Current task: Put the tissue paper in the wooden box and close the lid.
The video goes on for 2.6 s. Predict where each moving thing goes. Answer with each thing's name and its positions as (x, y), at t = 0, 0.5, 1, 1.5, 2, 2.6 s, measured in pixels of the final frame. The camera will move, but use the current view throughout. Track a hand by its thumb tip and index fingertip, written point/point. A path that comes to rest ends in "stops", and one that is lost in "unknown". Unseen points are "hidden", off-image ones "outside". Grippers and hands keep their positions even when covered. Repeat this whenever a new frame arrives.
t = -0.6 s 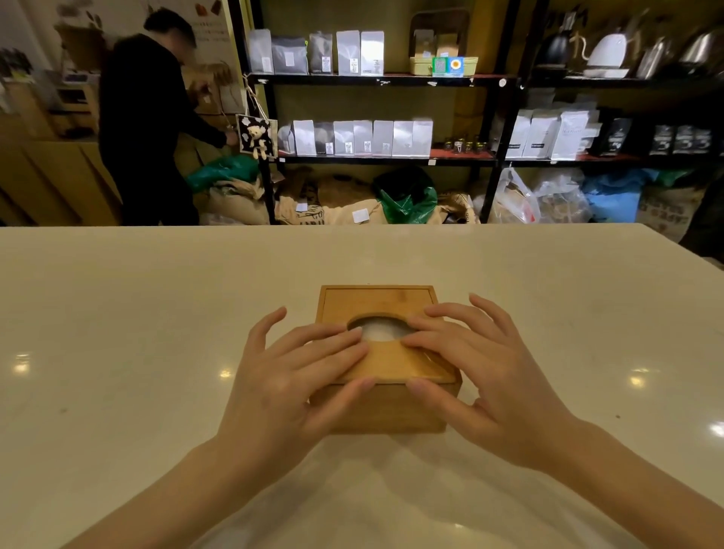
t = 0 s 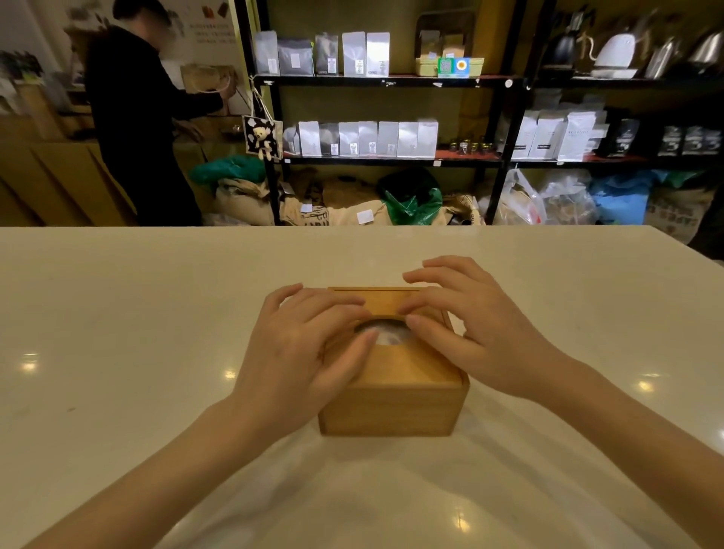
white tissue paper: (387, 334) (387, 334) (376, 330) (372, 329) (379, 329) (374, 290)
left hand: (375, 330)/(374, 320) (387, 344)/(388, 282) (388, 354)/(386, 280) (386, 352)/(382, 280) (387, 353)/(384, 279) (395, 298)/(396, 292)
right hand: (408, 312)/(390, 313) (377, 328)/(368, 324) (371, 337)/(357, 332) (368, 335)/(360, 340) (374, 322)/(363, 328) (377, 260)/(369, 270)

